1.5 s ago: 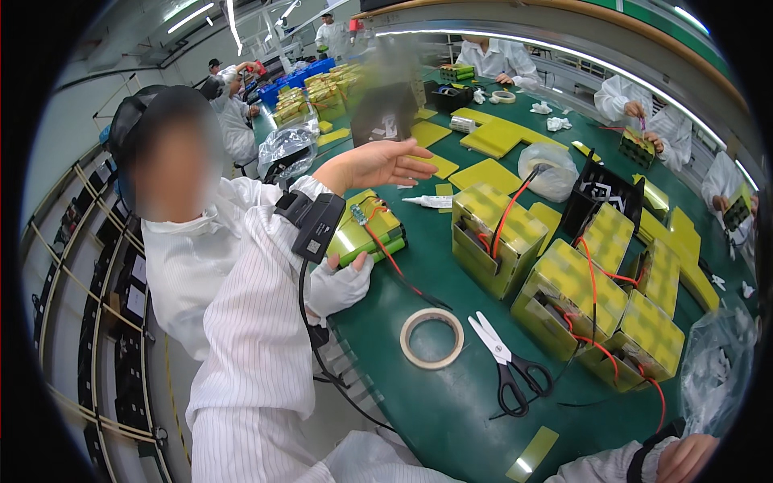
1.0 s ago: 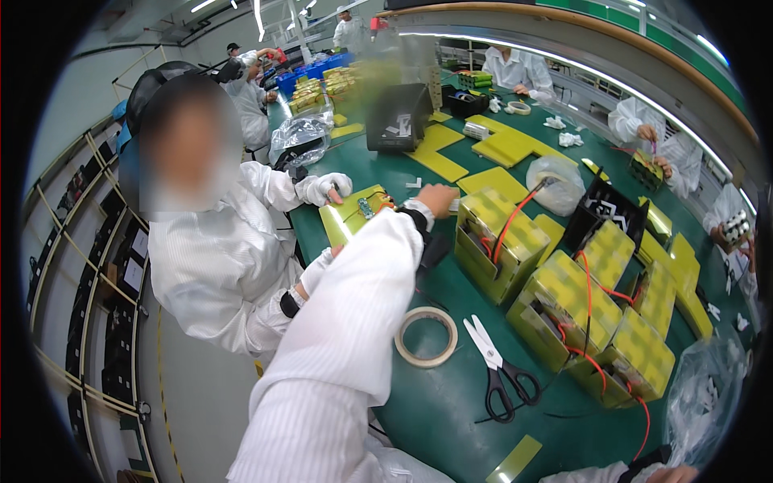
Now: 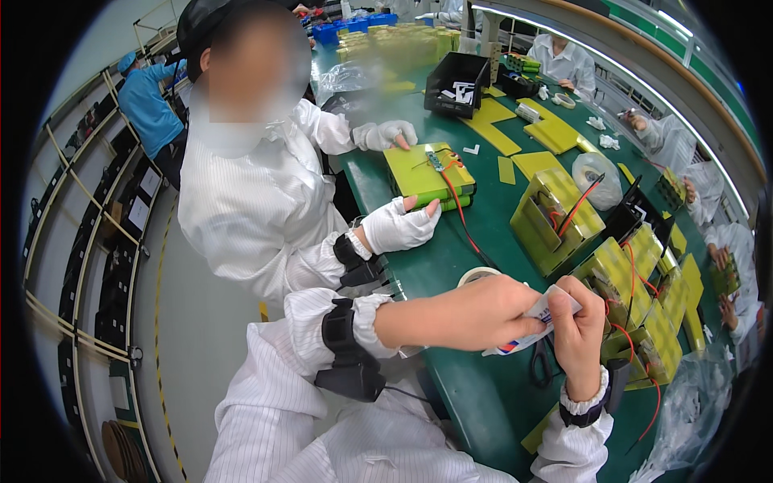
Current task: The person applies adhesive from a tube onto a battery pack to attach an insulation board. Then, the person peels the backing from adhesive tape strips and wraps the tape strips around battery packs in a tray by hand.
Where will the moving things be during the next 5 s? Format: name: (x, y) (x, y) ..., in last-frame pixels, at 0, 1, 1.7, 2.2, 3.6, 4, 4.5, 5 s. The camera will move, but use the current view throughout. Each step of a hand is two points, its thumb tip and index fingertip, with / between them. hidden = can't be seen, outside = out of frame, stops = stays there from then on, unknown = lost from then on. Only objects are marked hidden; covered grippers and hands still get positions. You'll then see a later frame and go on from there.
white adhesive tube: (535, 321) (400, 147) (396, 146) (400, 147) stops
left hand: (538, 327)/(524, 320) (402, 141)/(406, 150) (406, 148)/(402, 143) (409, 153)/(409, 146) (422, 163)/(419, 160) stops
right hand: (544, 294)/(550, 302) (467, 198)/(473, 180) (485, 204)/(481, 212) (411, 146)/(406, 128) (415, 152)/(414, 146) stops

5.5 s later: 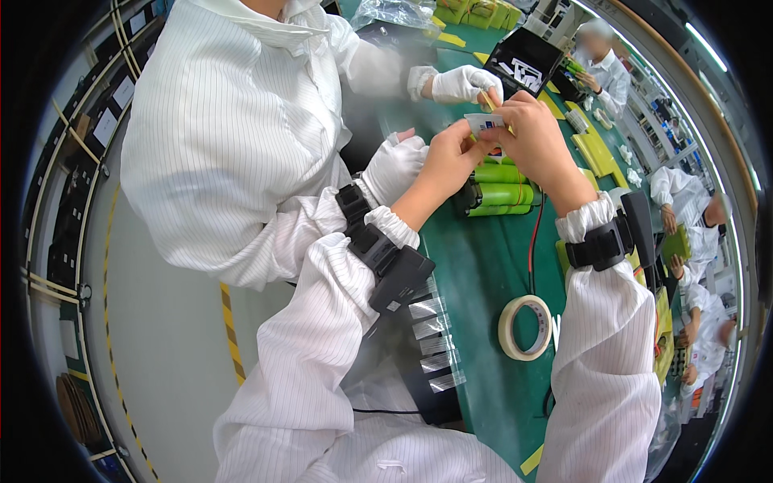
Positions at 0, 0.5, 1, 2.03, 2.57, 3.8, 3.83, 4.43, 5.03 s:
white adhesive tube: (488, 129) (491, 124) (489, 120) (441, 173) (444, 181) (439, 168) (440, 167) stops
left hand: (495, 144)/(489, 136) (492, 137)/(497, 139) (490, 136)/(492, 143) (465, 165)/(453, 174) (477, 157)/(465, 179) (472, 142)/(463, 165) stops
right hand: (490, 135)/(496, 130) (489, 125)/(495, 95) (501, 119)/(488, 83) (503, 174)/(470, 194) (481, 166)/(473, 192) (471, 163)/(456, 175) (471, 163)/(456, 175) (474, 156)/(462, 173) (477, 154)/(466, 172)

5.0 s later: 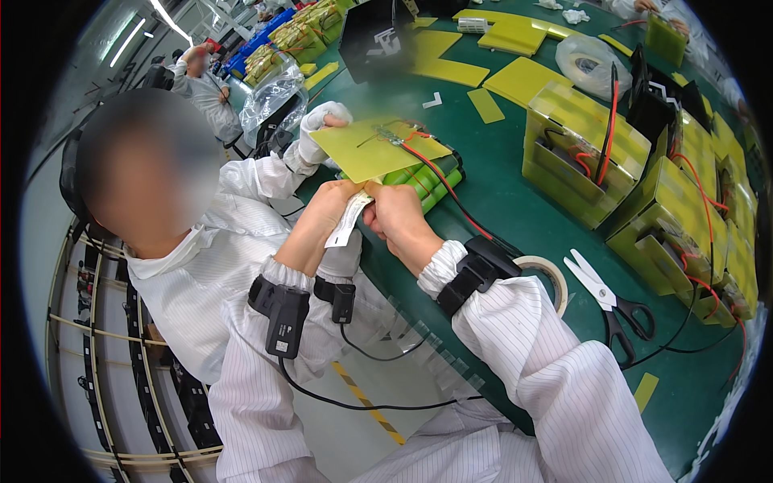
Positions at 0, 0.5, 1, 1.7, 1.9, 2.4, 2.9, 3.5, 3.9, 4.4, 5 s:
white adhesive tube: (349, 217) (334, 234) (497, 315) (605, 398) (610, 400) (612, 400) (561, 379) (531, 368) (513, 309) (466, 220) (425, 169)
left hand: (360, 174)/(368, 195) (352, 203)/(364, 221) (383, 318)/(397, 300) (419, 361)/(431, 352) (413, 359)/(424, 350) (404, 346)/(414, 334) (414, 338)/(417, 321) (409, 352)/(409, 341) (378, 222)/(373, 186) (362, 193)/(366, 165) (366, 204)/(369, 173)
right hand: (368, 182)/(367, 208) (356, 203)/(357, 227) (497, 296)/(510, 308) (620, 378)/(615, 384) (623, 382)/(618, 387) (627, 381)/(622, 382) (568, 361)/(572, 369) (536, 337)/(537, 343) (493, 287)/(483, 257) (469, 219)/(432, 207) (417, 181)/(410, 166)

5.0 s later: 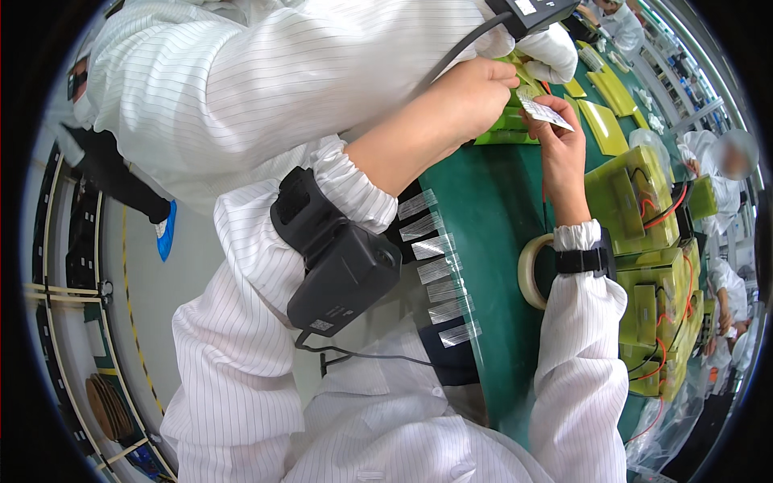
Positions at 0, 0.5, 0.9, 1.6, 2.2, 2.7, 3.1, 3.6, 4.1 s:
white adhesive tube: (545, 114) (560, 104) (554, 95) (553, 102) (551, 91) (545, 75) (540, 72) (541, 73) (532, 78)
left hand: (507, 93)/(508, 74) (523, 77)/(521, 68) (523, 68)/(526, 63) (524, 74)/(523, 68) (517, 89)/(523, 71) (517, 74)/(518, 66) (513, 75)/(515, 72) (511, 73)/(514, 68) (509, 74)/(514, 64)
right hand: (530, 115)/(533, 101) (545, 103)/(551, 99) (537, 93)/(539, 93) (535, 103)/(533, 96) (538, 91)/(536, 90) (530, 89)/(538, 84) (523, 88)/(529, 83) (527, 81)/(532, 83) (526, 83)/(529, 85)

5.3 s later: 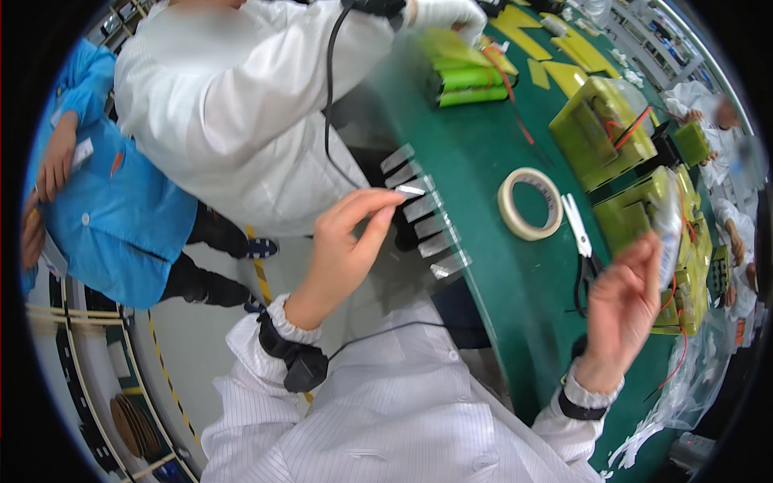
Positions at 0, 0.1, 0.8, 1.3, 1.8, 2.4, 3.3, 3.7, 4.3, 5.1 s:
white adhesive tube: (667, 229) (684, 272) (700, 370) (668, 368) (658, 362) (652, 356) (605, 262) (538, 161) (572, 199) (567, 19)
left hand: (385, 210)/(393, 200) (399, 216)/(407, 204) (414, 252)/(418, 241) (451, 275)/(465, 263) (447, 267)/(462, 254) (447, 260)/(460, 246) (605, 246)/(605, 248) (540, 138)/(542, 141) (585, 212)/(583, 209) (570, 33)/(560, 31)
right hand: (660, 256)/(655, 231) (673, 301)/(672, 277) (694, 377)/(697, 363) (662, 380)/(662, 369) (652, 372)/(651, 362) (646, 365)/(644, 354) (592, 284)/(578, 270) (597, 286)/(588, 279) (566, 239)/(557, 242) (600, 332)/(593, 322)

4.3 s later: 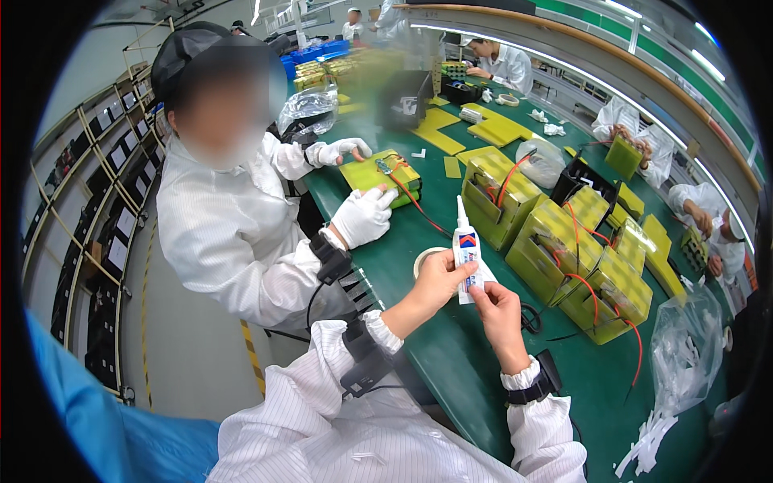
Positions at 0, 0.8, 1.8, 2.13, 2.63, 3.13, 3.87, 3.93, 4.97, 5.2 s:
white adhesive tube: (467, 257) (450, 116) (492, 144) (498, 144) hidden hidden hidden hidden hidden hidden
yellow insulation board with circuit and wires: (378, 173) (378, 173) (378, 173) (378, 173) (378, 173) (378, 173) (390, 175) (390, 175) (390, 191) (403, 199)
left hand: (477, 263)/(478, 262) (453, 128)/(448, 129) (485, 147)/(482, 149) (494, 149)/(493, 149) (503, 154)/(506, 148) (466, 84)/(473, 86) (381, 168)/(380, 158) (382, 170)/(377, 157) (365, 180)/(366, 182) (375, 188)/(375, 188)
right hand: (472, 289)/(470, 294) (525, 352)/(519, 347) (544, 386)/(541, 382) (543, 389)/(540, 386) (546, 388)/(543, 386) (551, 372)/(548, 368) (544, 355)/(542, 352) (527, 337)/(526, 331) (427, 184)/(432, 185) (443, 193)/(448, 191)

